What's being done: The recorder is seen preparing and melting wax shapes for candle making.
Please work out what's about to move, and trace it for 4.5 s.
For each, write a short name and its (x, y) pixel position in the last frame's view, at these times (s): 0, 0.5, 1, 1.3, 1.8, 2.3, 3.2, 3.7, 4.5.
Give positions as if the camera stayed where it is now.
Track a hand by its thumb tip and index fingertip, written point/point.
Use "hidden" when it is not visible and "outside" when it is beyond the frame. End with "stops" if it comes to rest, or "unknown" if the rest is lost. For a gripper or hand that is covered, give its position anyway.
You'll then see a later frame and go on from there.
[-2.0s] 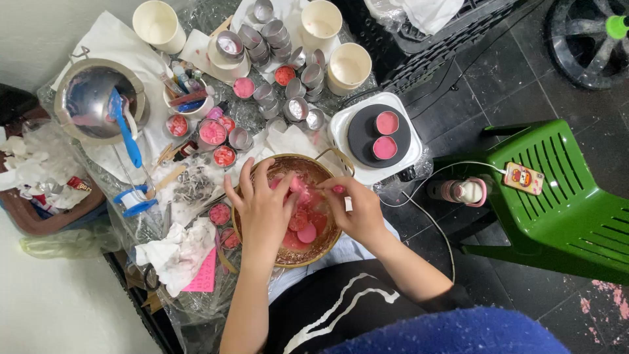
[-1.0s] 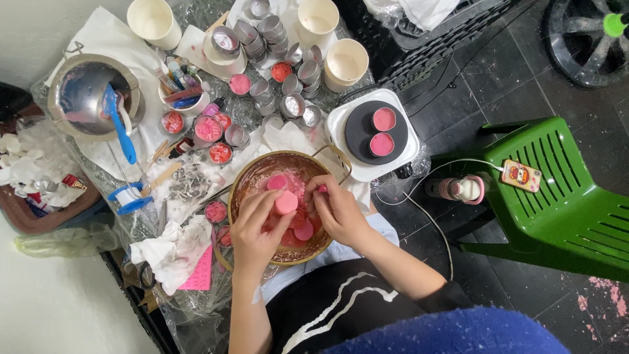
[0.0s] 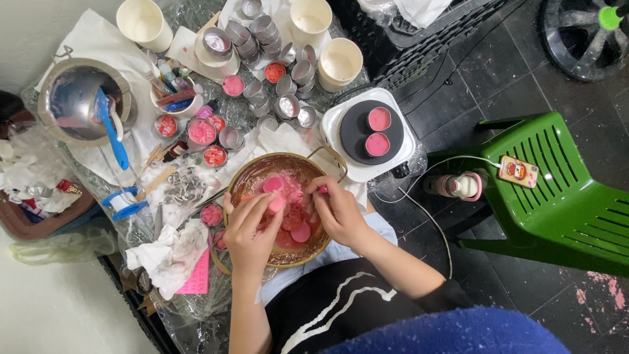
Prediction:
pink-handled needle tool: (321, 190) (327, 190) (358, 177) (375, 172) (377, 172) (400, 163) (422, 150) (430, 152) (431, 140)
light pink wax disc: (276, 203) (268, 198) (284, 198) (283, 203) (282, 205) (315, 205) stops
left hand: (280, 206)/(271, 197) (273, 206)/(266, 187) (288, 207)/(281, 189) (289, 208)/(282, 195) (295, 206)/(277, 179) (309, 216)/(310, 201) (300, 221)/(236, 176) (256, 220)/(234, 175) (262, 207)/(233, 174)
right hand: (317, 195)/(311, 190) (323, 195)/(317, 190) (353, 178)/(348, 175) (368, 173)/(364, 169) (371, 174)/(367, 170) (392, 165)/(389, 160) (421, 146)/(417, 142) (426, 149)/(425, 144) (430, 136)/(429, 131)

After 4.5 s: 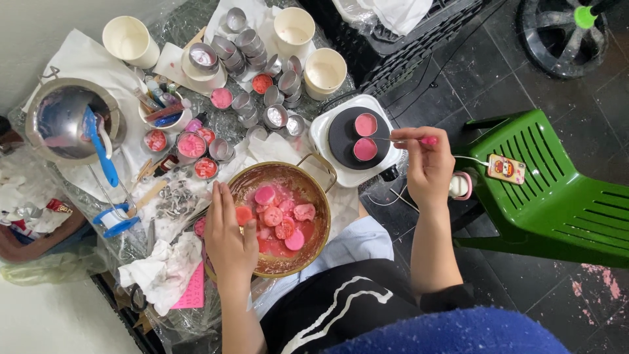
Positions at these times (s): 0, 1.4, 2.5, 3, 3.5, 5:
pink-handled needle tool: (415, 141) (408, 126) (333, 165) (390, 155) (426, 138) (394, 129)
thin metal tweezers: (199, 213) (199, 213) (199, 213) (211, 205) hidden (354, 137)
left hand: (252, 214)/(223, 183) (255, 212)/(223, 182) (203, 242)/(197, 240) (207, 212)/(202, 208) (227, 203)/(224, 192) (348, 142)/(345, 139)
right hand: (414, 137)/(412, 132) (403, 122)/(400, 119) (325, 163)/(321, 157) (384, 151)/(383, 145) (422, 136)/(420, 132) (390, 127)/(389, 125)

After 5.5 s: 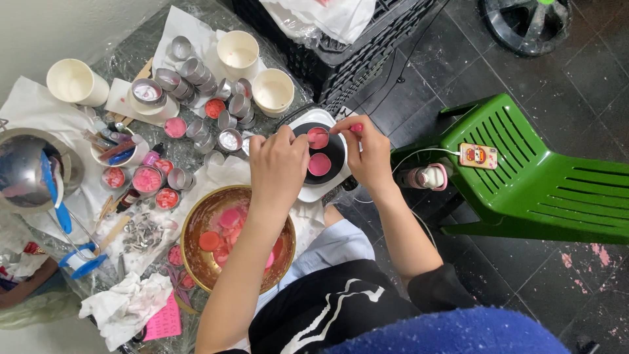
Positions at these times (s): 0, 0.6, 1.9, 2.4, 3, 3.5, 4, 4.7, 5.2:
pink-handled needle tool: (349, 130) (350, 132) (350, 134) (352, 148) (354, 144) (354, 149) (348, 138) (354, 144) (355, 143)
right hand: (345, 127)/(344, 125) (346, 129)/(344, 127) (345, 132)/(341, 128) (346, 144)/(343, 137) (350, 140)/(348, 137) (350, 145)/(348, 141) (343, 137)/(338, 132) (349, 140)/(346, 138) (350, 141)/(348, 137)

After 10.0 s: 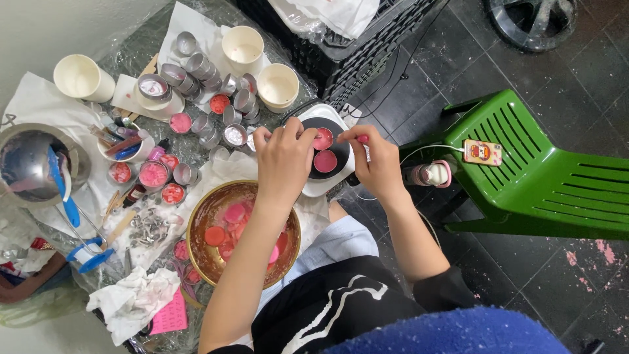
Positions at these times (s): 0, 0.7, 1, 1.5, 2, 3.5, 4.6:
pink-handled needle tool: (357, 139) (361, 135) (350, 132) (354, 136) (358, 135) (373, 138) (362, 151)
thin metal tweezers: (313, 141) (313, 141) (314, 138) (313, 139) (313, 139) (306, 159) (320, 164)
left hand: (311, 145)/(313, 133) (309, 145)/(311, 137) (307, 144)/(309, 135) (316, 141)/(316, 134) (310, 147)/(310, 138) (301, 168)/(303, 159) (315, 175)/(318, 165)
right hand: (352, 137)/(350, 133) (354, 134)/(353, 129) (344, 132)/(344, 125) (348, 135)/(347, 131) (351, 133)/(350, 127) (368, 135)/(366, 129) (356, 149)/(356, 144)

